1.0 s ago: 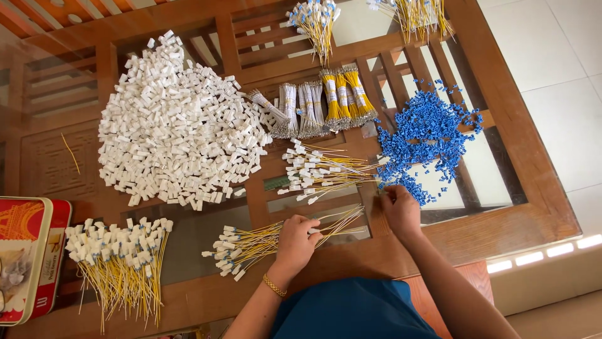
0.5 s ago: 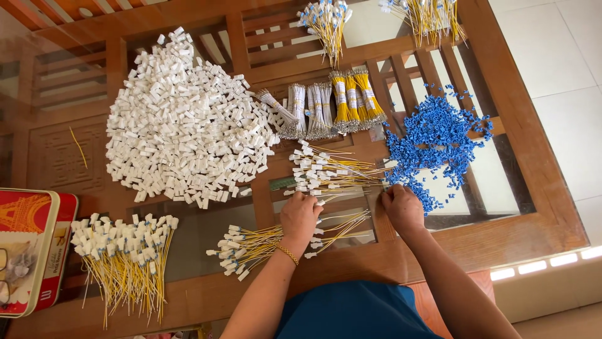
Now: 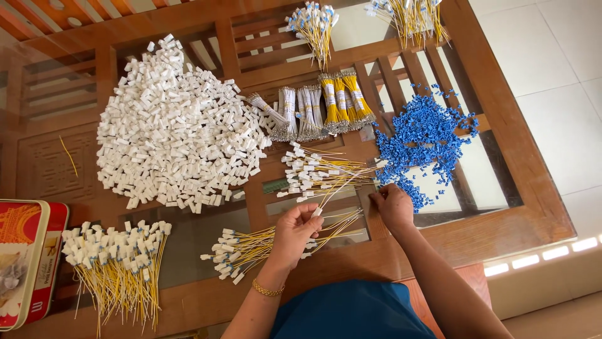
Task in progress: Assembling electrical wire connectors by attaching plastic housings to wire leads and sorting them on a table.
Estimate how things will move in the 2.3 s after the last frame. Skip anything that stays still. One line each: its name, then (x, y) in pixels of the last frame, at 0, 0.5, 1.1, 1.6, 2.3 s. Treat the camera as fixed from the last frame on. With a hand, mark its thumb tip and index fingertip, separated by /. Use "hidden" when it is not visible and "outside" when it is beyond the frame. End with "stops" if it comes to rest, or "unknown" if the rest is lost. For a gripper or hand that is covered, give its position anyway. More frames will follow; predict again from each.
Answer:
wire lead with white connector: (333, 194) (336, 197) (341, 195) (341, 194) (335, 219)
left hand: (322, 219)/(317, 208) (312, 216)/(312, 205) (322, 215)/(322, 206) (329, 217)/(330, 207) (319, 228)/(320, 222)
right hand: (373, 197)/(381, 196) (374, 196)/(387, 199) (335, 215)/(339, 208) (332, 212)/(329, 205) (361, 208)/(358, 200)

